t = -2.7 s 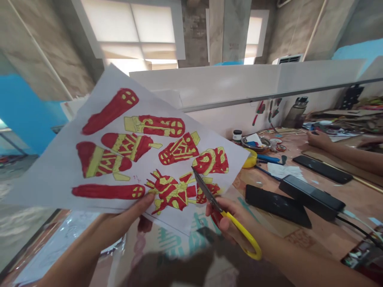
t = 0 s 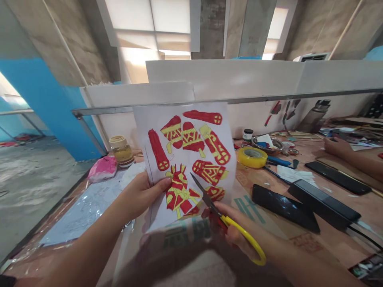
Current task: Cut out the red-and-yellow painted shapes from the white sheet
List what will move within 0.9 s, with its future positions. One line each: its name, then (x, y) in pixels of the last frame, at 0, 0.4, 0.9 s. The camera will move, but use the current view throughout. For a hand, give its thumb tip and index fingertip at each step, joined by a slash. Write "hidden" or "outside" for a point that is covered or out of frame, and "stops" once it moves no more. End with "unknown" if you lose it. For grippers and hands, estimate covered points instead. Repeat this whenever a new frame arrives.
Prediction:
white sheet with red-and-yellow painted shapes: (186, 162) (198, 170) (198, 170)
scissors with yellow and red handles: (222, 217) (224, 214) (227, 210)
left hand: (176, 180)/(176, 176) (190, 189)/(191, 190) (191, 192)/(188, 198)

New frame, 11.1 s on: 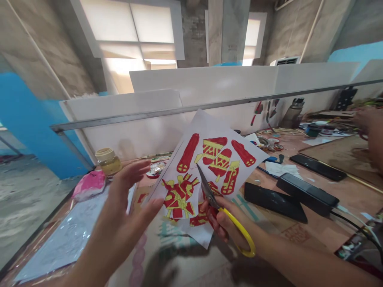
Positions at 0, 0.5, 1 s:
left hand: (159, 203)/(149, 169) (181, 198)/(180, 205) (167, 194)/(167, 193)

